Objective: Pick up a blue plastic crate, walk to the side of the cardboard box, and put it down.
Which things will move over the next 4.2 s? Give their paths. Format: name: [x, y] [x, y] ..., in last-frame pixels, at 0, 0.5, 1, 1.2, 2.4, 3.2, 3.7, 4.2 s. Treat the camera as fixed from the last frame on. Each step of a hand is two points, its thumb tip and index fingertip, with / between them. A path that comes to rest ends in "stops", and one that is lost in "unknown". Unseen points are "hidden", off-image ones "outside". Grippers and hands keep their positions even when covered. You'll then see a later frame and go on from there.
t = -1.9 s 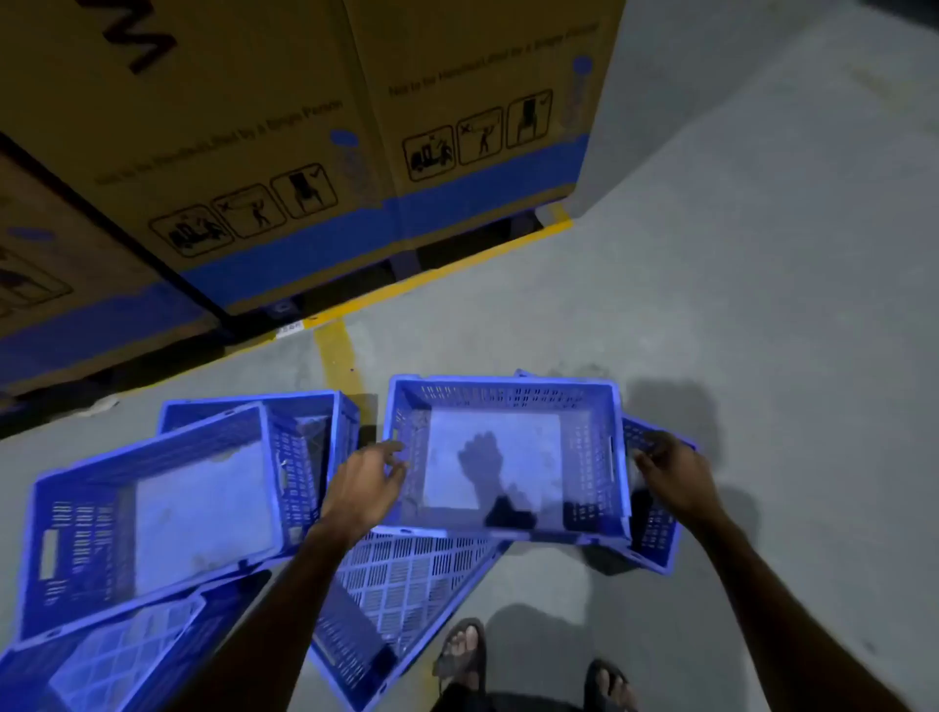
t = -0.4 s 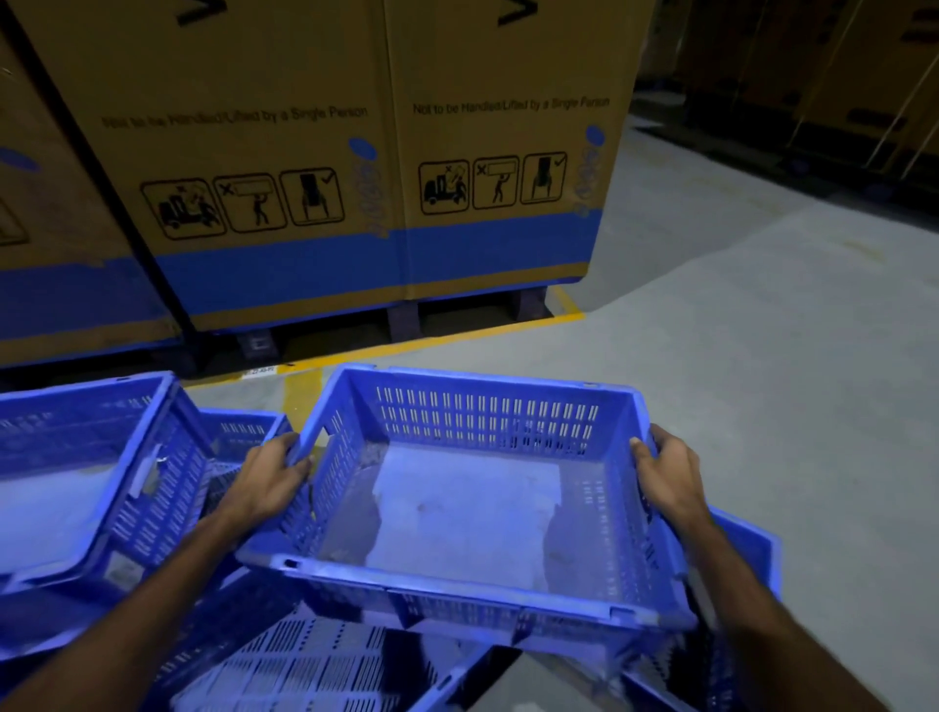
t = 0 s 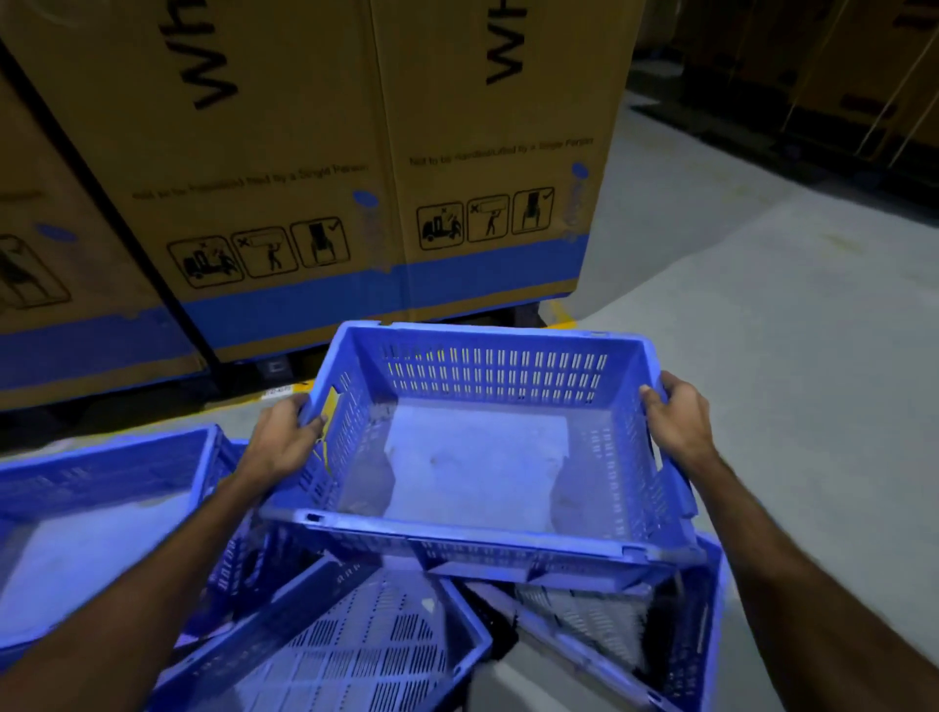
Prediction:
blue plastic crate with solid bottom: [484, 452] [575, 196] outside outside hidden hidden hidden hidden
left hand: [320, 419]/[311, 427] [209, 118]/[194, 131] outside outside unknown
right hand: [648, 392]/[645, 399] outside outside unknown

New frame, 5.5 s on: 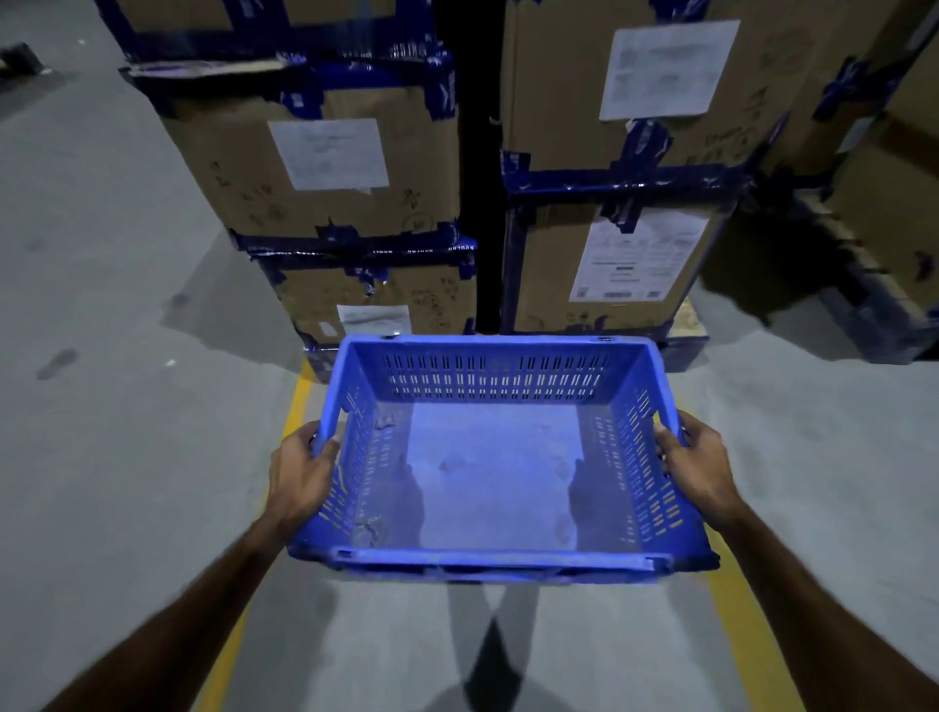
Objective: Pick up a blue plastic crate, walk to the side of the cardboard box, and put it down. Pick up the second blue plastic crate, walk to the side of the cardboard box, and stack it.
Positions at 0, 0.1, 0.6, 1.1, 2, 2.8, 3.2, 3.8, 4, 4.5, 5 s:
left hand: [336, 434]/[331, 449] [341, 449]/[340, 458] [362, 450]/[362, 456] [370, 450]/[369, 454] [374, 451]/[375, 453] [387, 454]/[361, 428] [370, 468]/[350, 422] outside/[405, 466] unknown
right hand: [659, 424]/[650, 415] [645, 434]/[636, 425] [618, 433]/[613, 429] [604, 433]/[602, 427] [604, 436]/[604, 428] [611, 446]/[637, 427] [702, 439]/[721, 406] unknown

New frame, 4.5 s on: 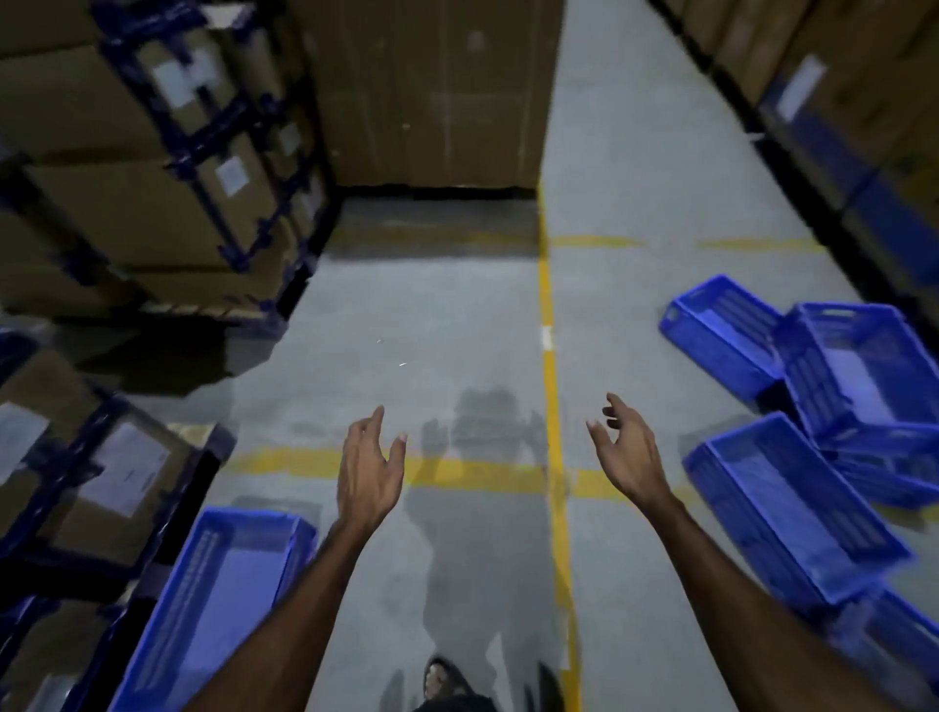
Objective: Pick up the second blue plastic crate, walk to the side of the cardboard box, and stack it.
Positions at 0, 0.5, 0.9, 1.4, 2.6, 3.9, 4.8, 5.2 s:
blue plastic crate with lattice bottom: [792, 509] [792, 509] [792, 509] [792, 509] [792, 509] [785, 504] [805, 466] [887, 392]
left hand: [399, 439]/[379, 414] [681, 456]/[658, 419] [841, 470]/[812, 427] [914, 421]/[885, 387] [848, 445]/[836, 426] [717, 437]/[716, 433] [706, 410]/[713, 413] [758, 340]/[753, 342]
right hand: [592, 421]/[611, 397] outside outside outside outside [853, 574]/[858, 584] [919, 531]/[927, 539] outside

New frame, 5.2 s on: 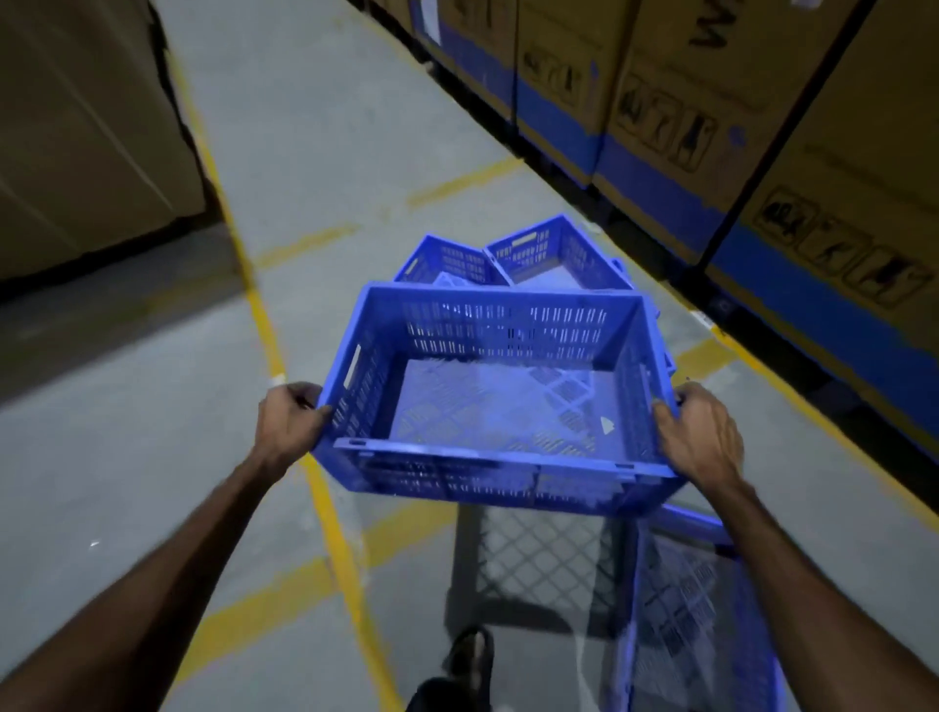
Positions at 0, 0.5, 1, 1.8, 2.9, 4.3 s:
blue plastic crate with lattice bottom: [499, 399] [410, 370] [328, 411] outside hidden outside
left hand: [329, 411]/[329, 413] [193, 414]/[204, 407] [91, 540]/[98, 514] outside unknown
right hand: [657, 403]/[672, 407] [618, 351]/[635, 358] [519, 331]/[538, 335] [111, 524]/[144, 507] outside outside

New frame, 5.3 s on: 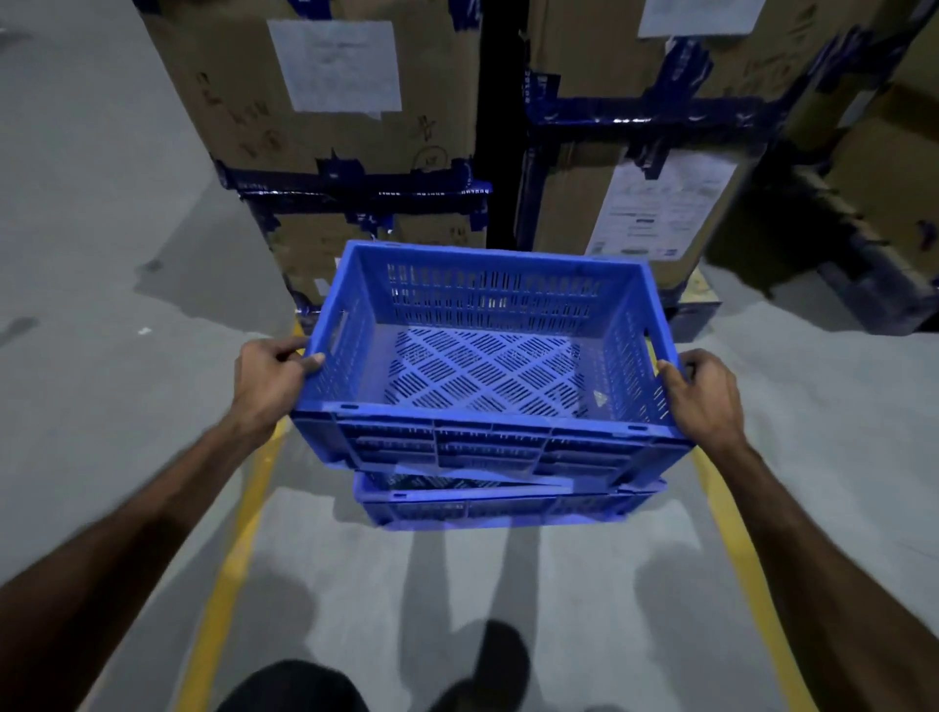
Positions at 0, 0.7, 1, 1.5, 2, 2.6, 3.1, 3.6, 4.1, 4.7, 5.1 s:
blue plastic crate with lattice bottom: [491, 367] [499, 374] [500, 375] [510, 385] [520, 393] [521, 391] [522, 392] [526, 396] [522, 390] [518, 382] [515, 367]
left hand: [321, 358]/[317, 346] [386, 403]/[373, 409] [379, 403]/[381, 407] [399, 425]/[397, 421] [420, 442]/[411, 438] [416, 435]/[413, 426] [420, 441]/[413, 430] [419, 444]/[415, 437] [403, 384]/[374, 337] [408, 384]/[354, 318] [408, 381]/[354, 315]
right hand: [664, 364]/[673, 370] [583, 418]/[590, 425] [592, 432]/[595, 410] [614, 429]/[615, 411] [633, 434]/[632, 414] [628, 431]/[630, 414] [636, 434]/[635, 417] [633, 436]/[634, 419] [650, 388]/[672, 347] [628, 376]/[673, 313] [630, 370]/[674, 311]

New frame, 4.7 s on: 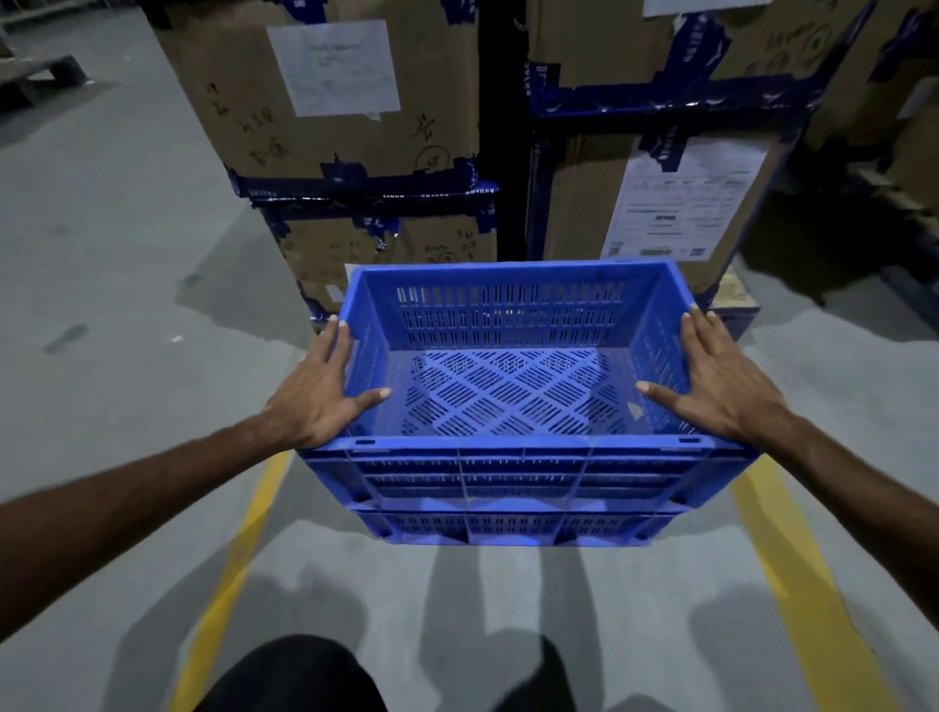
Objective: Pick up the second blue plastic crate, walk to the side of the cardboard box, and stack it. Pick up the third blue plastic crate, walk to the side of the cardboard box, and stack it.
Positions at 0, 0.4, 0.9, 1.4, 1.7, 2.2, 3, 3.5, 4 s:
left hand: [394, 385]/[344, 317] [394, 382]/[344, 314] [387, 384]/[344, 316] [385, 362]/[334, 310] [362, 351]/[325, 289] unknown
right hand: [635, 381]/[690, 311] [638, 373]/[691, 310] [642, 372]/[687, 312] [646, 360]/[692, 312] [643, 304]/[690, 265] unknown

